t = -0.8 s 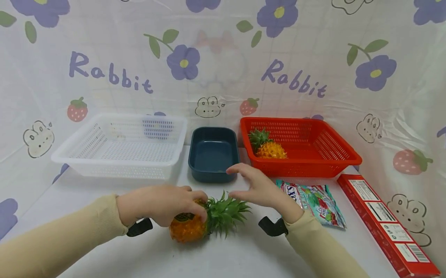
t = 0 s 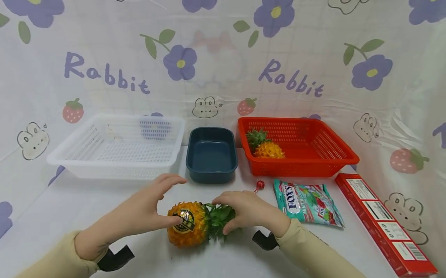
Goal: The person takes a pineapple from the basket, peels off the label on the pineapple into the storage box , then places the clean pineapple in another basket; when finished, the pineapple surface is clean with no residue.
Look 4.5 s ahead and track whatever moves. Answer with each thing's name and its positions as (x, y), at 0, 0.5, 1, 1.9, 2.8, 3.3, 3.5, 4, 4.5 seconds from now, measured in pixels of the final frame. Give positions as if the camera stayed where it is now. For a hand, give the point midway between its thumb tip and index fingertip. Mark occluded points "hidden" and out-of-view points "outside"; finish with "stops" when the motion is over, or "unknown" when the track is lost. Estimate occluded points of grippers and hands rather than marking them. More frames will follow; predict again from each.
large pineapple: (196, 223) (195, 224) (196, 216) (196, 193) (195, 196) (195, 197) (194, 197) (198, 193) (199, 193)
round black-and-gold label with white back: (184, 221) (182, 222) (183, 212) (184, 186) (184, 186) (184, 189) (183, 190) (199, 160) (213, 132)
left hand: (193, 196) (188, 215) (192, 209) (192, 187) stops
right hand: (221, 211) (223, 211) (225, 206) (223, 188) (186, 173) (186, 177) (188, 177) (199, 165) (221, 137)

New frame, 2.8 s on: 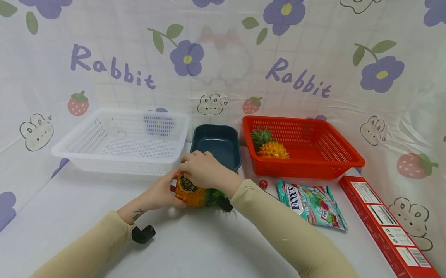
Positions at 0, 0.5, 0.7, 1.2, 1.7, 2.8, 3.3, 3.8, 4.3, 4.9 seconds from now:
round black-and-gold label with white back: (187, 183) (187, 186) (187, 187) (203, 158) (218, 130) (225, 165) stops
left hand: (195, 183) (194, 184) (195, 183) (195, 182) (195, 183) (195, 183) (195, 183) (194, 181) (158, 171) (120, 149)
right hand: (189, 171) (189, 174) (191, 174) (203, 163) (226, 135) (229, 151) (210, 152) (191, 180) (186, 185) (186, 187)

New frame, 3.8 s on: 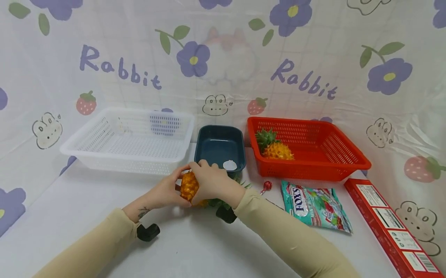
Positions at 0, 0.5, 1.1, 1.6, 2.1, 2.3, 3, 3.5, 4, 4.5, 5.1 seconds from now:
large pineapple: (198, 190) (200, 192) (199, 192) (199, 195) (198, 213) (202, 218) (208, 218) (210, 217) (210, 218) (215, 223) (215, 221)
left hand: (199, 180) (163, 170) (127, 148) stops
right hand: (196, 179) (191, 184) (191, 186) (190, 192) (195, 218) (202, 225) (203, 199) (200, 208) (201, 210) (207, 221) (209, 221)

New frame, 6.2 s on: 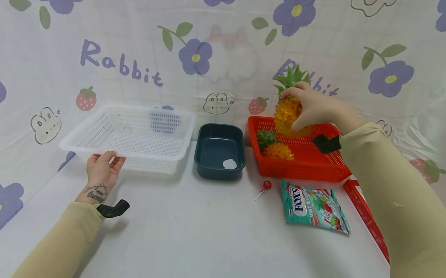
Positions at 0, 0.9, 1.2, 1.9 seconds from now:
large pineapple: (291, 110) (323, 125) (316, 134) (311, 143)
right hand: (285, 116) (309, 130) (304, 138) (303, 145)

